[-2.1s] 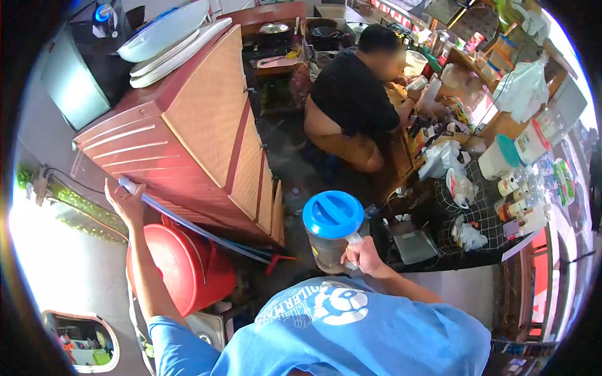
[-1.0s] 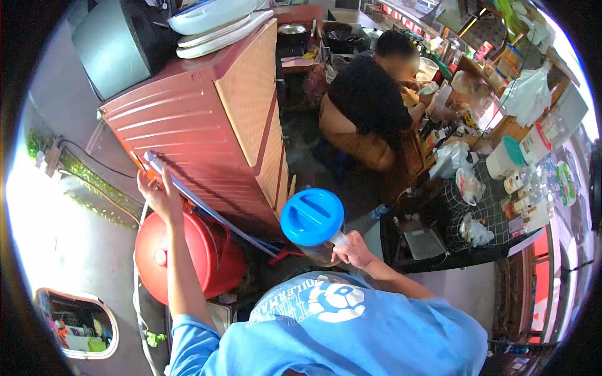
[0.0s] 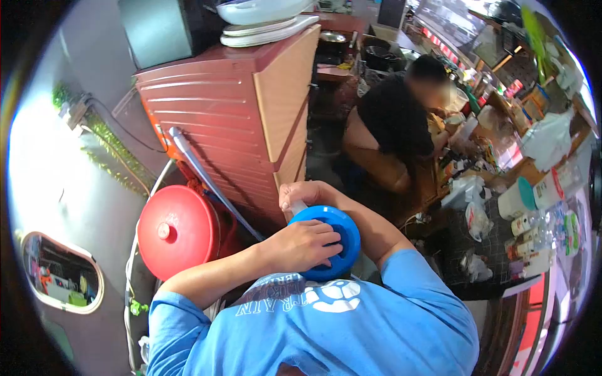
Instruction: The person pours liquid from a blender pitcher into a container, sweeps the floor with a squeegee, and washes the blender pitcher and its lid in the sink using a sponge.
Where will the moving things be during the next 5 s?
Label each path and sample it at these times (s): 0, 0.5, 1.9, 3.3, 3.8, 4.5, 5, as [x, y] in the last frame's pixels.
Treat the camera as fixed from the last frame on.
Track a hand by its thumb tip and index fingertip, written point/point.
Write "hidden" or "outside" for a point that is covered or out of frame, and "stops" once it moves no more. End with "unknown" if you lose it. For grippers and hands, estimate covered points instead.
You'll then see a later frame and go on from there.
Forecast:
clear plastic pitcher: [315, 240] [313, 240] [232, 252] [158, 309] [167, 310] [198, 284] [287, 290]
round blue pitcher lid: [325, 243] [317, 241] [161, 312] [138, 324] [161, 336] [158, 303] hidden
left hand: [327, 265]/[339, 250] [324, 260]/[329, 243] [156, 322]/[156, 310] [151, 323]/[134, 315] [152, 346]/[152, 337] [173, 306]/[171, 300] [296, 314]/[297, 311]
right hand: [286, 204]/[297, 208] [287, 205]/[294, 212] [251, 221]/[250, 229] [161, 307]/[167, 305] [173, 302]/[179, 303] [219, 282]/[227, 281] [273, 315]/[284, 306]

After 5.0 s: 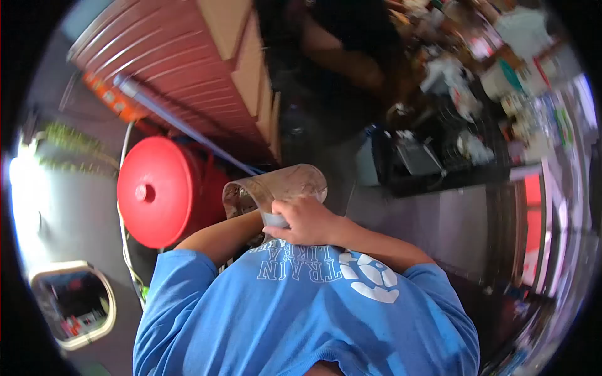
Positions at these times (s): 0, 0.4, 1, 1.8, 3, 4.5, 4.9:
clear plastic pitcher: [277, 191] [372, 216] [418, 144] [431, 136] [426, 143] [463, 162] [475, 182]
left hand: [299, 225]/[299, 222] [375, 250]/[373, 253] [425, 164]/[423, 173] [431, 128]/[430, 134] [398, 145]/[399, 145] [453, 185]/[452, 186] [453, 207]/[455, 207]
right hand: [271, 228]/[280, 214] [351, 238]/[360, 226] [408, 152]/[415, 159] [428, 138]/[427, 150] [423, 148]/[422, 158] [454, 185]/[467, 192] [465, 207]/[480, 215]

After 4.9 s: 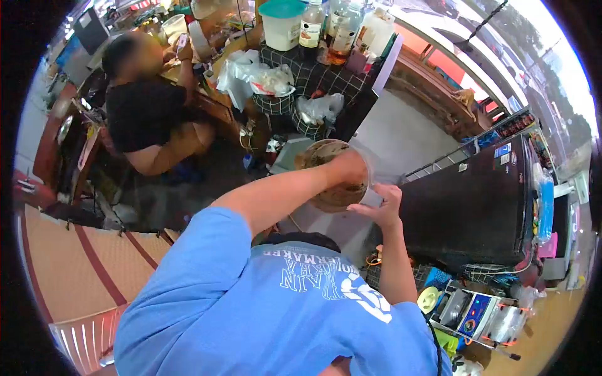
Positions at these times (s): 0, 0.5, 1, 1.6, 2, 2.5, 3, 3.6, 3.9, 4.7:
clear plastic pitcher: [335, 175] [344, 206] [352, 209] [342, 204] [345, 194] [336, 182] [301, 166] [293, 155] [289, 156] [285, 153]
left hand: [352, 179]/[355, 175] [365, 188]/[365, 182] [346, 196]/[348, 189] [363, 182]/[362, 179] [363, 168]/[366, 163] [358, 179]/[360, 173] [315, 183]/[315, 180] [278, 159]/[281, 162] [276, 139]/[276, 142] [263, 144]/[264, 144]
right hand: [348, 207]/[370, 195] [354, 241]/[382, 227] [349, 245]/[385, 242] [348, 240]/[385, 238] [350, 235]/[392, 234] [345, 223]/[381, 212] [314, 196]/[341, 181] [289, 130]/[310, 136] [283, 125]/[305, 137] [288, 147]/[306, 154]

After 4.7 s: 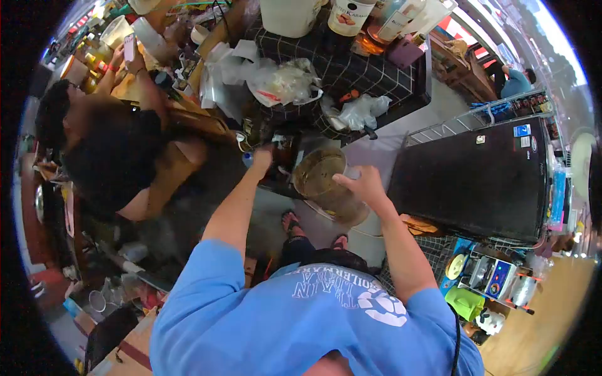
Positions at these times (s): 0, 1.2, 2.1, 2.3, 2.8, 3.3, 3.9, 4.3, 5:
clear plastic pitcher: [329, 184] [343, 374] outside outside outside outside outside outside outside
left hand: [273, 152]/[274, 150] outside outside outside outside outside outside outside [338, 351]/[342, 350]
right hand: [335, 179]/[353, 178] [345, 370]/[348, 364] outside outside outside outside outside outside outside

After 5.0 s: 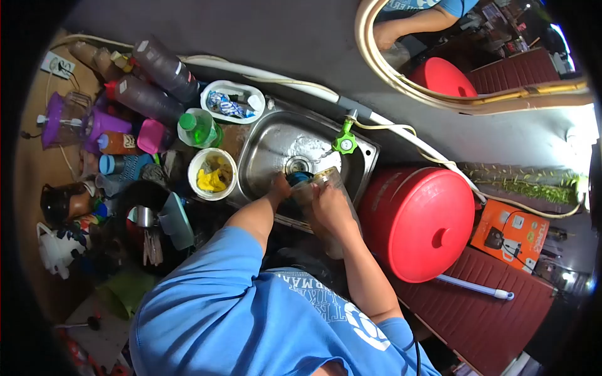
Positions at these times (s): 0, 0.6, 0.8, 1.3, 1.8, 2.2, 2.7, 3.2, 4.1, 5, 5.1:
clear plastic pitcher: [326, 209] [336, 215] [330, 223] [339, 224] [346, 225] [350, 223] [352, 220] [348, 219] [316, 180] [316, 190] [327, 201]
round blue pitcher lid: [298, 180] [318, 154] [328, 157] [310, 153] [330, 161] [314, 163] [331, 159] [328, 150] [291, 148] [401, 199] [411, 210]
left hand: [293, 184]/[286, 177] [302, 160]/[294, 145] [312, 161]/[303, 152] [310, 169]/[299, 156] [324, 173]/[327, 157] [314, 156]/[310, 147] [315, 155]/[315, 157] [312, 140]/[311, 142] [292, 148]/[268, 130] [388, 199]/[385, 181] [409, 192]/[403, 181]
right hand: [315, 184]/[324, 191] [321, 185]/[332, 192] [328, 192]/[337, 198] [345, 198]/[350, 204] [346, 206]/[352, 214] [354, 207]/[360, 216] [355, 210]/[361, 220] [358, 205]/[362, 210] [317, 163]/[320, 167] [330, 190]/[328, 187] [334, 195]/[335, 184]

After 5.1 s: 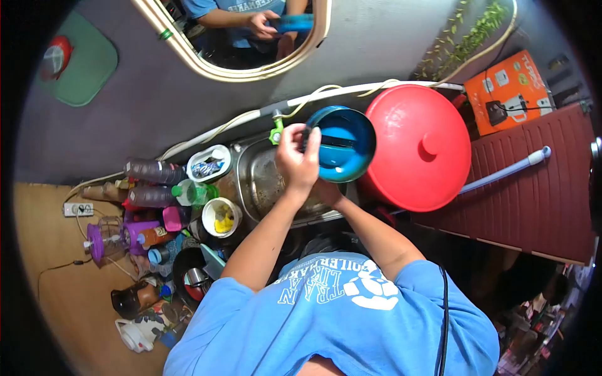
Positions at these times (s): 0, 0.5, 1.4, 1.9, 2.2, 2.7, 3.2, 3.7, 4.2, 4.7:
clear plastic pitcher: [312, 186] [304, 170] [306, 185] [297, 185] [270, 189] [292, 174] [291, 177] [293, 179] [293, 179] [286, 176]
round blue pitcher lid: [339, 144] [395, 124] stops
yellow sponge: [223, 224] [223, 224] [223, 224] [223, 224] [223, 220] [222, 215] [218, 210] [216, 212] [214, 213] [212, 215]
left hand: [316, 133]/[306, 130] [356, 115]/[347, 117] [259, 183]/[248, 172] [219, 216]/[219, 215] [230, 214]/[228, 211] [221, 215]/[215, 206] [217, 217]/[213, 211] [228, 218]/[224, 217] [223, 214]/[220, 211] [212, 217]/[206, 214]
right hand: [309, 178]/[307, 170] [317, 190]/[320, 190] [273, 203]/[277, 197] [265, 206]/[268, 202] [264, 197]/[273, 193] [314, 190]/[313, 187] [311, 196]/[312, 196] [312, 201]/[314, 201] [310, 199]/[315, 199] [303, 191]/[310, 190]

